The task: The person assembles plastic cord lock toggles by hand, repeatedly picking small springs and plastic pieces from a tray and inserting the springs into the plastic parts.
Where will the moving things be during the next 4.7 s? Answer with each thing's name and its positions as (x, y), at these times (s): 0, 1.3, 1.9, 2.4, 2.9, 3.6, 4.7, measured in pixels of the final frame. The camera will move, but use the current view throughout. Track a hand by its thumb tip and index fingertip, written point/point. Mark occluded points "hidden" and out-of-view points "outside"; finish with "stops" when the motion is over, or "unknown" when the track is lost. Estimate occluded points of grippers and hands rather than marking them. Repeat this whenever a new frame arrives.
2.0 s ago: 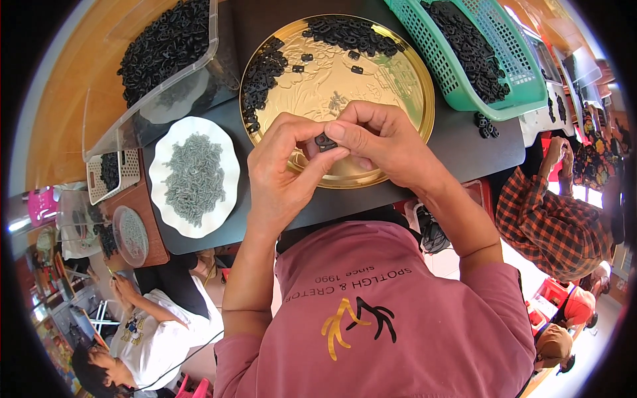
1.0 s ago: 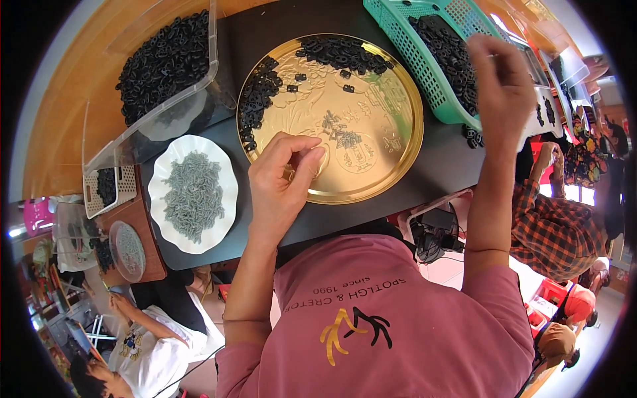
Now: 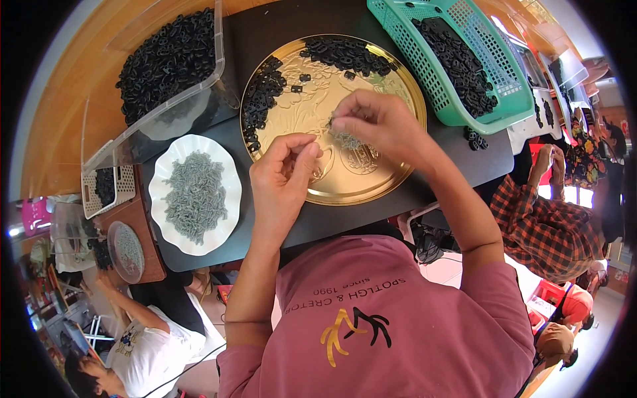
black slotted cord lock insert: (331, 122) (309, 158) (301, 144) (315, 140) (317, 143) (320, 145) (332, 129)
small metal spring: hidden hidden hidden (322, 126) (323, 133) (323, 139) (348, 126)
left hand: (316, 150)/(317, 145) (301, 160)/(304, 152) (296, 147)/(295, 137) (311, 146)/(308, 135) (313, 148)/(310, 138) (321, 149)/(317, 142) (330, 132)/(329, 124)
right hand: (341, 127)/(342, 124) (355, 107)/(360, 104) (361, 101)/(351, 89) (333, 129)/(326, 129) (329, 132)/(333, 129) (328, 138)/(334, 135) (354, 126)/(356, 121)

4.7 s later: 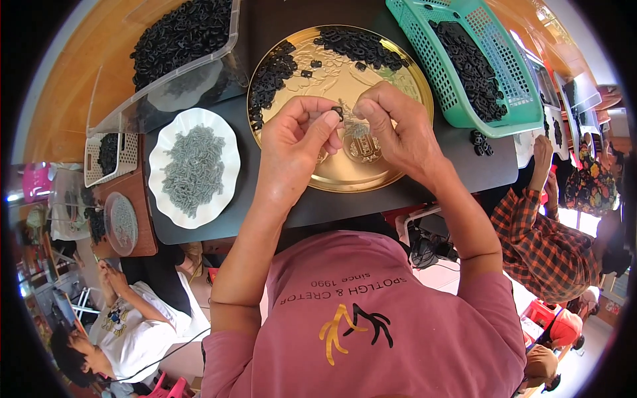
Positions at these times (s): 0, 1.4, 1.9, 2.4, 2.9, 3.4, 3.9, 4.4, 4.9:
black slotted cord lock insert: (337, 112) (348, 115) (350, 136) (343, 133) (338, 124) (341, 132) (346, 130) (346, 125) (340, 109)
left hand: (336, 116)/(335, 109) (346, 116)/(345, 113) (350, 141)/(347, 136) (343, 137)/(343, 133) (336, 126)/(335, 121) (340, 134)/(338, 131) (345, 133)/(341, 129) (346, 129)/(344, 127) (340, 116)/(337, 111)
right hand: (360, 113)/(363, 109) (365, 119)/(367, 115) (363, 143)/(368, 137) (352, 139)/(359, 137) (362, 118)/(365, 117) (348, 129)/(354, 126) (354, 125)/(358, 125) (351, 121)/(355, 126) (347, 105)/(346, 111)

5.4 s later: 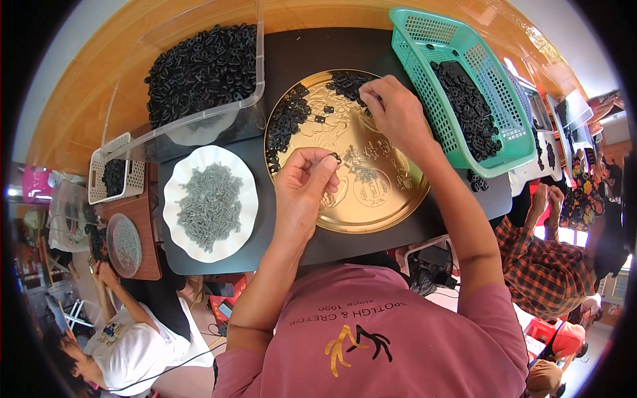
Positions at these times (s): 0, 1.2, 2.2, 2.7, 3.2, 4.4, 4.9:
black slotted cord lock insert: (335, 158) (332, 158) (340, 162) (325, 153) (324, 158) (351, 189) (347, 183)
black oval cord lock shell: hidden (346, 114) (349, 145) (339, 157) (341, 154) (359, 146) (356, 151)
left hand: (333, 161)/(332, 157) (329, 161)/(329, 156) (338, 166)/(337, 157) (318, 154)/(328, 147) (317, 158)/(326, 143) (350, 193)/(348, 183) (347, 189)/(345, 175)
right hand: (368, 98)/(368, 92) (352, 120)/(353, 114) (362, 149)/(352, 134) (365, 154)/(364, 142) (350, 170)/(348, 146) (371, 151)/(362, 146) (362, 162)/(359, 148)

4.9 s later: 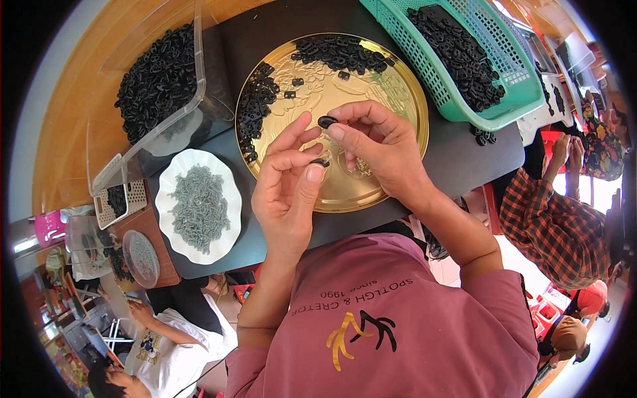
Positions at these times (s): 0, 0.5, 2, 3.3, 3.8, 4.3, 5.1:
black slotted cord lock insert: (318, 163) (312, 164) (324, 169) (317, 153) stops
black oval cord lock shell: (327, 122) (320, 128) hidden (329, 138) (328, 139) (328, 141) (325, 134)
left hand: (320, 169)/(315, 154) (309, 168)/(308, 157) (323, 174)/(316, 163) (312, 158)/(311, 151) (306, 153)/(306, 147) (307, 151)/(307, 147) (312, 153)/(312, 149)
right hand: (336, 134)/(331, 119) (335, 141)/(331, 126) (330, 140)/(324, 127) (341, 142)/(328, 127) (337, 146)/(326, 130) (336, 148)/(326, 132) (335, 137)/(327, 125)

